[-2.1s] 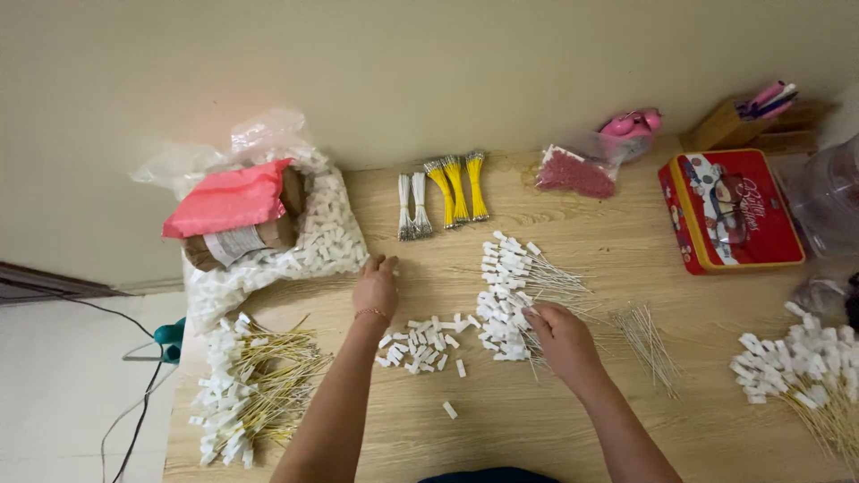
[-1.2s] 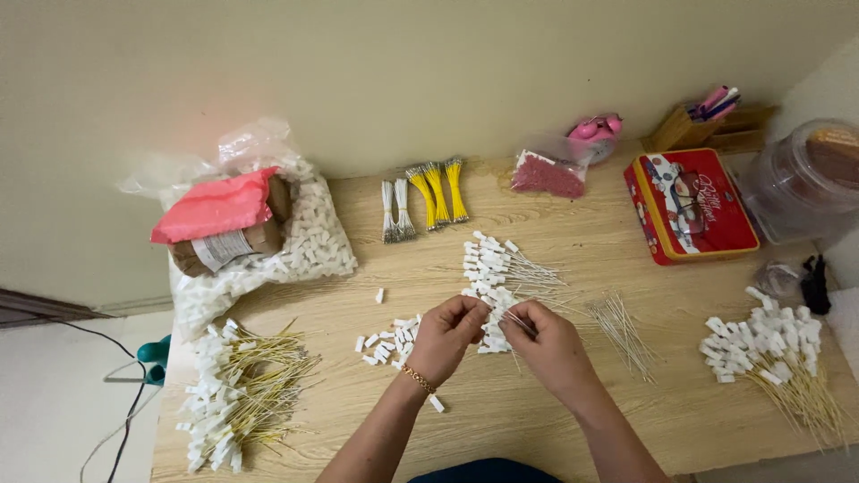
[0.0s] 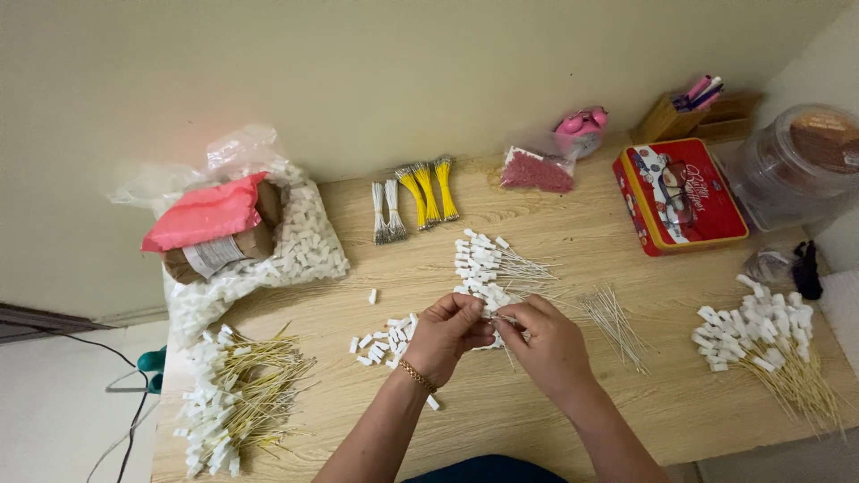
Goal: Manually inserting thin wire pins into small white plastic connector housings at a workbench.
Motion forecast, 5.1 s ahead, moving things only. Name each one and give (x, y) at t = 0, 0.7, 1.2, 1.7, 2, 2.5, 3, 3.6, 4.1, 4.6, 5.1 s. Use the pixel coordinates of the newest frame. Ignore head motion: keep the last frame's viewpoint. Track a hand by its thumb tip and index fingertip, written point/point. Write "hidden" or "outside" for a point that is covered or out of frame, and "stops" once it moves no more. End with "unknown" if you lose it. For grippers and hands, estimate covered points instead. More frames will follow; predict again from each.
few thin white wire pins: (509, 321) (494, 318) (497, 316) (504, 314) (506, 317) (513, 312) (511, 316) (508, 317) (498, 319) (490, 326) (499, 330)
white plastic connector housing: (373, 295) (373, 295) (422, 299) (476, 303) (486, 309) (488, 315) (476, 311) (475, 312) (475, 314) (469, 323) (488, 310)
left hand: (475, 306)/(478, 307) (470, 308)/(467, 313) (378, 300)/(370, 294) (474, 308)/(475, 299) (486, 311)/(486, 310) (483, 307)/(486, 306) (480, 315)/(480, 303) (482, 316)/(481, 304) (480, 316)/(479, 307) (480, 324)/(479, 316) (446, 363)/(445, 361)

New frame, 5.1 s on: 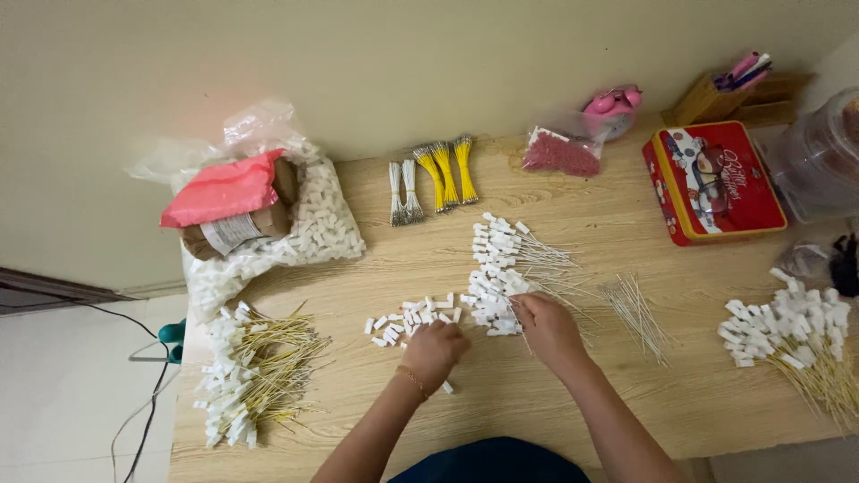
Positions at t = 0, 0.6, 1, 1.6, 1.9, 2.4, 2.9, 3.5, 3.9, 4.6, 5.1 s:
few thin white wire pins: (518, 318) (518, 307) (515, 308) (517, 308) (521, 310) (527, 309) (528, 312) (532, 312) (530, 316) (521, 317) (501, 314)
left hand: (461, 349)/(460, 346) (485, 310)/(490, 294) (498, 302)/(501, 302) (494, 297)/(496, 296) (493, 297)/(495, 300) (482, 290)/(490, 285) (478, 291)/(481, 293) (494, 311)/(503, 293) (490, 310)/(496, 303) (489, 303)/(497, 299) (477, 307)/(479, 304)
right hand: (518, 309)/(513, 308) (519, 312)/(512, 305) (517, 316)/(510, 311) (522, 315)/(515, 313) (521, 314)/(515, 308) (522, 317)/(519, 309) (519, 319)/(518, 309) (526, 320)/(525, 308) (519, 325)/(517, 318) (515, 326)/(516, 321) (499, 324)/(501, 324)

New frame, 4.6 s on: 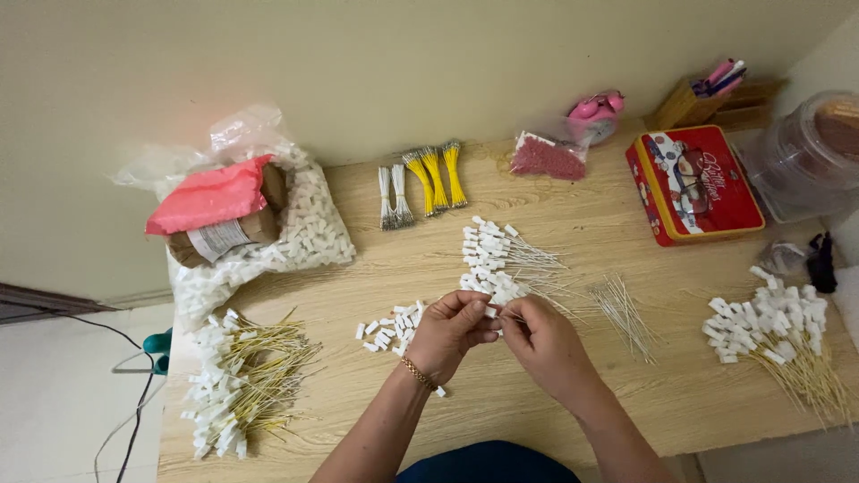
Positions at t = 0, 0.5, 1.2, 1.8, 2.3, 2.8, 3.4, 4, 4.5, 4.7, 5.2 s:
bundle of white wire pins: (621, 314) (621, 314) (621, 314) (621, 314) (621, 314) (621, 314) (621, 314) (621, 314) (639, 304) (639, 303) (661, 300)
few thin white wire pins: (510, 318) (491, 316) (517, 298) (509, 310) (504, 313) (504, 311) (502, 310) hidden hidden hidden hidden
white plastic connector housing: (490, 311) (477, 316) (505, 294) hidden hidden hidden hidden hidden hidden hidden hidden
white plastic connector housing: (439, 390) (439, 390) (460, 338) (477, 295) (484, 306) (484, 305) (486, 307) hidden hidden hidden hidden
left hand: (479, 305)/(487, 300) (467, 309)/(470, 306) (455, 378)/(447, 373) (462, 296)/(472, 283) (471, 306)/(480, 292) (471, 305)/(478, 294) (474, 308)/(476, 300) (459, 340)/(453, 315) (452, 335)/(449, 318) stops
right hand: (505, 327)/(506, 321) (489, 325)/(491, 325) (514, 304)/(515, 292) (509, 317)/(506, 313) (507, 319)/(507, 317) (505, 319)/(504, 316) (500, 314)/(504, 316) (588, 292)/(598, 284) (635, 304)/(641, 310) (639, 313)/(647, 316) (641, 313)/(656, 317)

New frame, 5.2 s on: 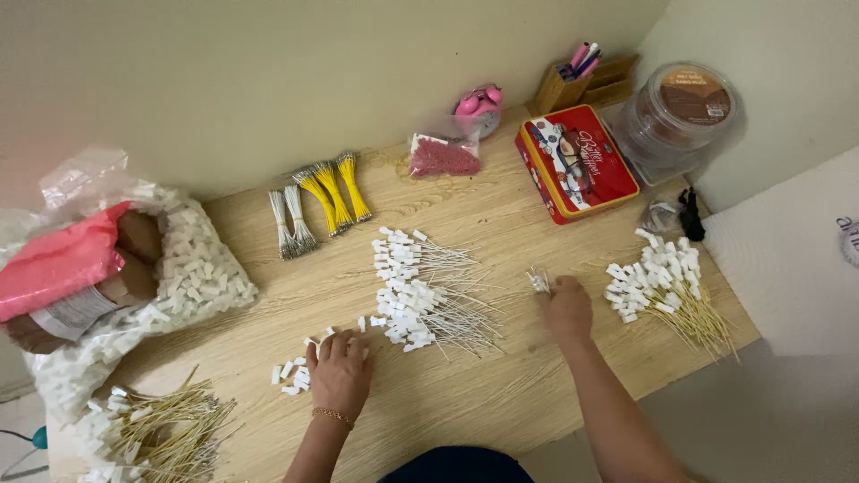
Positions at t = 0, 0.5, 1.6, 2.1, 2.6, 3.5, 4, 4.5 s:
bundle of white wire pins: (541, 286) (552, 294) (547, 270) (484, 314) (419, 358) (324, 379) (341, 371) (352, 360)
white plastic connector housing: hidden hidden hidden hidden hidden (378, 331) (393, 338) (396, 340)
left hand: (369, 354)/(360, 343) (373, 354)/(367, 342) (383, 357)/(374, 338) (444, 372)/(441, 347) (370, 336)/(359, 321) (363, 328)/(372, 313) (375, 330)/(378, 333) (383, 333)/(384, 338)
right hand: (540, 294)/(554, 295) (553, 303)/(556, 310) (544, 274)/(538, 259) (443, 395)/(434, 394) (441, 359)/(443, 363) (405, 349)/(405, 344) (406, 350)/(407, 342) (414, 349)/(409, 339)

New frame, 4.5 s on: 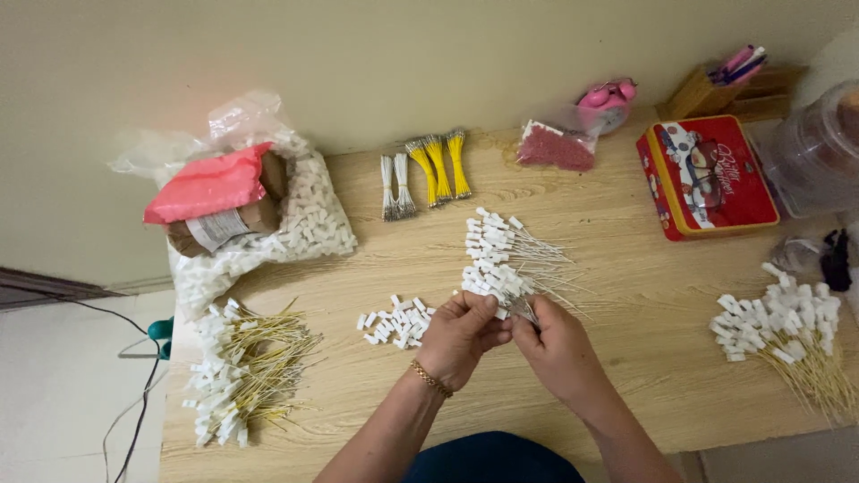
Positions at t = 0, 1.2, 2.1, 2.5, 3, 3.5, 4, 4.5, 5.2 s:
bundle of white wire pins: (523, 310) (527, 322) (579, 303) (566, 313) (528, 315) (534, 312) (535, 321) stops
white plastic connector housing: hidden hidden hidden hidden (460, 309) (505, 318) (489, 308) (498, 313) (500, 314)
left hand: (489, 302)/(488, 308) (492, 313)/(491, 319) (498, 322)/(488, 316) (447, 328)/(439, 314) (465, 319)/(464, 307) (497, 316)/(501, 318) (482, 304)/(491, 290) (486, 309)/(490, 296) (487, 310)/(490, 303)
right hand: (518, 325)/(513, 315) (520, 335)/(520, 332) (576, 302)/(565, 301) (551, 315)/(553, 319) (520, 324)/(515, 327) (526, 317)/(517, 318) (520, 328)/(517, 330) stops

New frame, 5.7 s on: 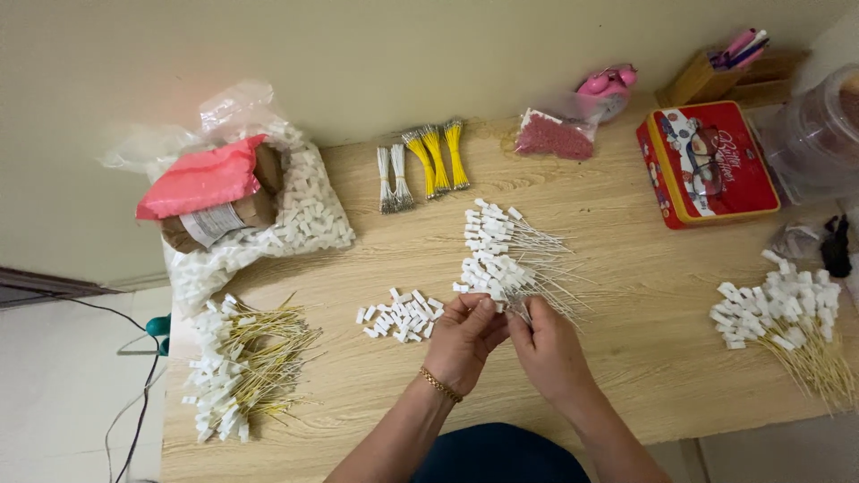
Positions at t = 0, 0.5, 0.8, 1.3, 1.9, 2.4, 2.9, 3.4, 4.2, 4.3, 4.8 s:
bundle of white wire pins: (518, 307) (563, 304) (562, 301) (539, 319) (520, 310) (520, 317) (516, 318) (513, 317) (577, 302) (564, 309) (533, 325)
white plastic connector housing: (498, 306) (486, 317) (485, 325) (485, 325) hidden hidden hidden hidden hidden hidden hidden
white plastic connector housing: hidden hidden hidden hidden (483, 308) (484, 314) (489, 316) (488, 313) (465, 333) stops
left hand: (488, 306)/(487, 302) (498, 322)/(489, 306) (446, 311)/(448, 298) (434, 315)/(437, 309) (469, 303)/(483, 297) (471, 299)/(485, 304) (476, 301)/(486, 305) (477, 300)/(485, 299) (444, 310)/(443, 303) (431, 316)/(430, 306) (448, 325)/(444, 322)
right hand: (511, 319)/(514, 317) (555, 298)/(545, 298) (553, 300)/(552, 297) (519, 325)/(519, 322) (508, 321)/(510, 319) (512, 329)/(514, 323) (505, 331)/(515, 329) (507, 327)/(512, 316) (564, 308)/(566, 310) (551, 314)/(554, 315) (520, 333)/(520, 333)

